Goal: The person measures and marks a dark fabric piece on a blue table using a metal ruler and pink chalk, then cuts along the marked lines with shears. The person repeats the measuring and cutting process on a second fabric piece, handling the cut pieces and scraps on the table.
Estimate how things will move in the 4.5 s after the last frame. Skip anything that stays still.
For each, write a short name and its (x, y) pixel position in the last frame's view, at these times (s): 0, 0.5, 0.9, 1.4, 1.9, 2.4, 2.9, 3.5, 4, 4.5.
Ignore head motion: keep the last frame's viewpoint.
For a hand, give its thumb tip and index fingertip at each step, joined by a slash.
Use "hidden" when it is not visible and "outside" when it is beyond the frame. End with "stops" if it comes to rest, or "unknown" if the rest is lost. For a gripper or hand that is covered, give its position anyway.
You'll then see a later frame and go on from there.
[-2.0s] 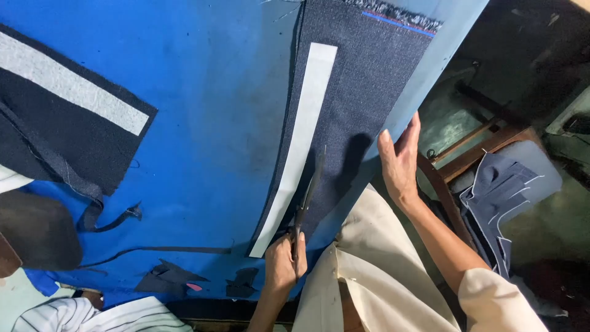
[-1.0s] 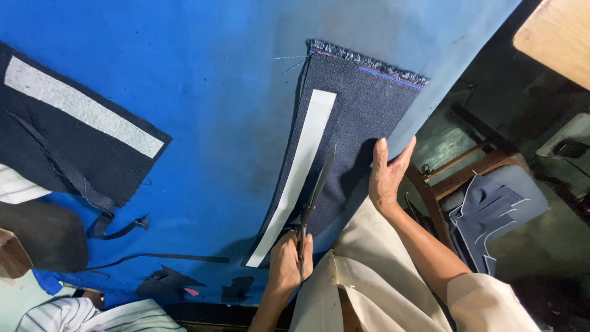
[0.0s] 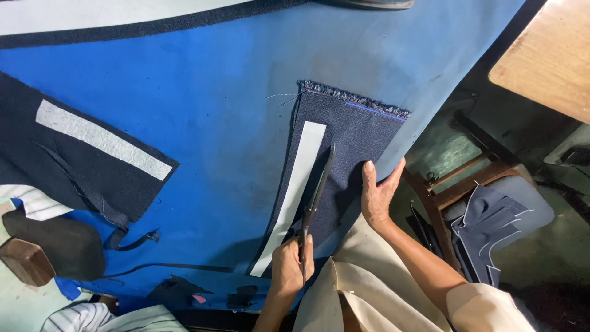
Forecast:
metal tailor's shears: (312, 208) (315, 200) (320, 191) (323, 183) (314, 212) (209, 285) (214, 285) (216, 295) stops
dark denim piece with long white strip: (313, 183) (312, 183) (310, 184) (306, 183) (296, 190) (296, 190) (296, 190) (270, 331) (584, 61) hidden
dark denim offcut: hidden hidden hidden hidden (349, 162) (339, 172) (337, 199) (306, 268) (306, 268) (306, 238)
left hand: (313, 240)/(308, 253) (317, 231)/(312, 244) (321, 224)/(315, 236) (327, 217)/(321, 227) (312, 252)/(302, 271) (234, 294)/(237, 312) (243, 297)/(241, 304) outside/(244, 320) (281, 260)/(273, 244) (287, 270)/(279, 285)
right hand: (371, 164)/(400, 147) (371, 163)/(395, 145) (371, 163)/(394, 147) (371, 163)/(395, 146) (373, 170)/(403, 149) (351, 185)/(368, 183) (334, 171)/(360, 150) outside outside unknown

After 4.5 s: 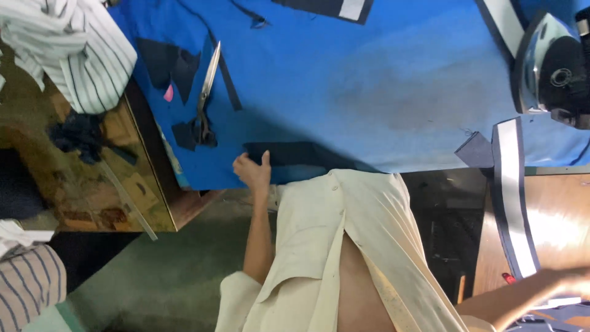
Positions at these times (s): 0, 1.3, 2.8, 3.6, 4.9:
dark denim offcut: (295, 155) (171, 51) stops
wide dark fabric piece with short white strip: (327, 7) (327, 7) (392, 25) (304, 63) (293, 109)
left hand: (267, 152)/(247, 154) (51, 87)/(1, 67) (307, 110)/(315, 104) (247, 132)/(246, 133) (223, 161)/(222, 169)

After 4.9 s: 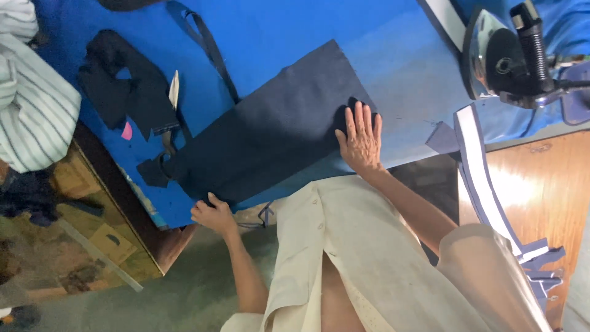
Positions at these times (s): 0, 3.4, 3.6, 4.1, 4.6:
wide dark fabric piece with short white strip: (272, 129) (274, 117) stops
long metal ruler: (100, 255) hidden (159, 96) (324, 119) (323, 123)
pink tailor's chalk: (127, 131) (350, 233) (334, 228) (311, 171) (301, 157)
left hand: (207, 194)/(208, 203) (84, 265)/(71, 260) (176, 147)/(172, 135) (286, 158)/(291, 149) (309, 137)/(313, 138)
right hand: (336, 129)/(348, 108) (359, 227)/(351, 225) (340, 221)/(333, 220) (310, 173)/(301, 172) (301, 156)/(293, 155)

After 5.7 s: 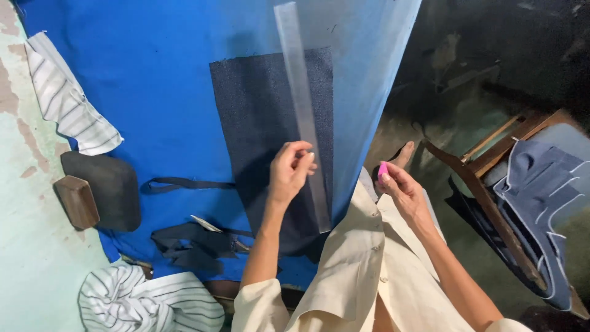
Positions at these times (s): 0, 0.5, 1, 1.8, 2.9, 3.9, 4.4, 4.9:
long metal ruler: (303, 118) (320, 105) (320, 103) (321, 109) (321, 111) (289, 102) stops
pink tailor's chalk: (383, 170) (374, 160) (358, 119) (334, 61) (335, 185) (377, 177) (376, 173) (370, 163)
left hand: (312, 155)/(310, 146) (324, 141)/(319, 142) (324, 139)/(319, 141) (325, 139)/(319, 140) (323, 137)/(318, 141) (292, 130)/(290, 133) stops
right hand: (385, 176)/(382, 164) (375, 167)/(377, 152) (363, 127)/(366, 113) (336, 69)/(335, 57) (342, 195)/(336, 188) (377, 178)/(378, 175) (377, 177)/(379, 170) (372, 168)/(374, 156)

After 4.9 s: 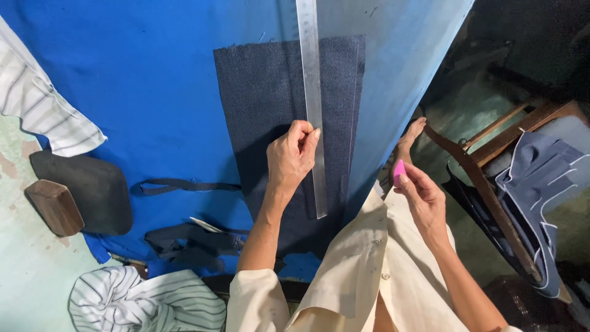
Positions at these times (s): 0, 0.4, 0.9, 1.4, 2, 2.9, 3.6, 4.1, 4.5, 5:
wide dark fabric piece with short white strip: (288, 138) (288, 138) (288, 138) (288, 138) (288, 138) (290, 168) (270, 166) (299, 197) (298, 195) (304, 190)
long metal ruler: (313, 103) (311, 100) (312, 103) (310, 112) (216, 237) (315, 245) (314, 269) (350, 268) (418, 186) (422, 182)
pink tailor's chalk: (398, 170) (349, 95) (330, 50) (332, 190) (417, 124) (342, 35) (317, 45) (362, 57) (383, 39) (382, 39)
left hand: (317, 132)/(311, 138) (316, 133)/(310, 137) (315, 133)/(309, 135) (313, 131)/(309, 135) (249, 252)/(254, 249) (317, 237)/(323, 238) (272, 254)/(270, 253) (353, 261)/(341, 266) (432, 178)/(411, 185) (433, 173)/(411, 180)
right hand: (402, 177)/(403, 162) (347, 106)/(353, 94) (332, 56)/(329, 48) (333, 200)/(330, 190) (418, 143)/(417, 141) (348, 95)/(338, 80) (336, 115)/(332, 83) (380, 114)/(375, 103) (394, 93)/(390, 82) (390, 95)/(388, 79)

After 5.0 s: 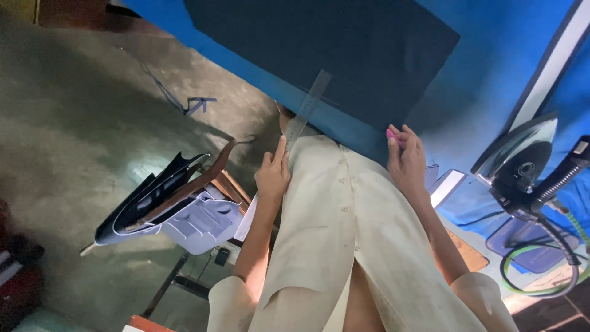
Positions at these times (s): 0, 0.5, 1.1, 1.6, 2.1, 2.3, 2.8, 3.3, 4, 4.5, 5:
wide dark fabric piece with short white strip: (327, 46) (331, 34) (331, 34) (356, 33) (333, 40) stops
long metal ruler: (286, 148) (285, 146) (266, 70) outside outside stops
pink tailor's chalk: (391, 135) (394, 131) (408, 79) (411, 36) stops
left hand: (287, 155)/(284, 139) (284, 154)/(284, 137) (267, 85)/(263, 58) outside outside outside outside outside outside outside outside
right hand: (389, 139)/(394, 139) (391, 135)/(397, 135) (419, 77)/(422, 73) (440, 87)/(448, 83) (276, 142)/(272, 142) (282, 128)/(276, 129) (278, 132)/(270, 131) (275, 136)/(272, 135) (276, 127)/(274, 127) (263, 140)/(262, 142) (265, 142)/(261, 139)

